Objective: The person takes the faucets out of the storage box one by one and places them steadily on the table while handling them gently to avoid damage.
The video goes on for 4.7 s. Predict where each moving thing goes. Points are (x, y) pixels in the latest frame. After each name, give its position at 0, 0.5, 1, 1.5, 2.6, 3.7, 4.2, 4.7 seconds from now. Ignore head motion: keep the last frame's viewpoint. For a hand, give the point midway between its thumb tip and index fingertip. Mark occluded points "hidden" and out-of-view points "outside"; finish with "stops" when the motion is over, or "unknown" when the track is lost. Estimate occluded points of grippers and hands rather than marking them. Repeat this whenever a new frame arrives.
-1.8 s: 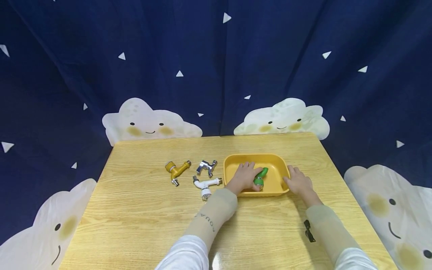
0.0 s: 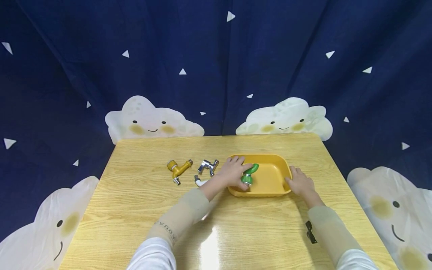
green faucet: (248, 174) (238, 173) (226, 175) (214, 177) (192, 187) (185, 189) stops
left hand: (252, 177) (242, 176) (231, 177) (218, 179) (196, 189) (189, 191) stops

